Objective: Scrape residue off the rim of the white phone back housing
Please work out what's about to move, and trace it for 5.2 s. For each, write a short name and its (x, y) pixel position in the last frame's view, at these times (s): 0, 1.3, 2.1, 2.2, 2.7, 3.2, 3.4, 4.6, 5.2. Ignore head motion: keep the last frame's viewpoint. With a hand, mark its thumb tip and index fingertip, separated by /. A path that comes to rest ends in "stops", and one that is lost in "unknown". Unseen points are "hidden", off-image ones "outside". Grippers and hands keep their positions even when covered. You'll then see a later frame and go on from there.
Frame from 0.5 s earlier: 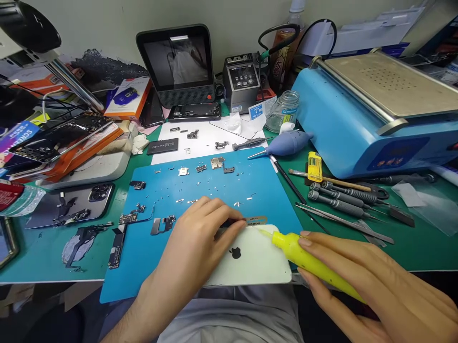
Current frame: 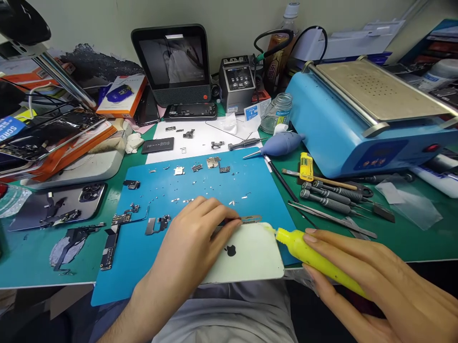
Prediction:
white phone back housing: (231, 252) (232, 253) (223, 251) stops
thin metal scraper blade: (249, 219) (250, 221) (241, 224) (239, 220) (237, 221) (237, 220) (238, 220) (241, 219) (243, 220)
left hand: (235, 218)/(235, 225) (236, 220)/(236, 226) (214, 264)/(209, 226) (219, 278)/(206, 228) (217, 279)/(201, 232) (217, 278)/(200, 235) (217, 272)/(199, 234) (219, 276)/(198, 227) (217, 273)/(200, 230)

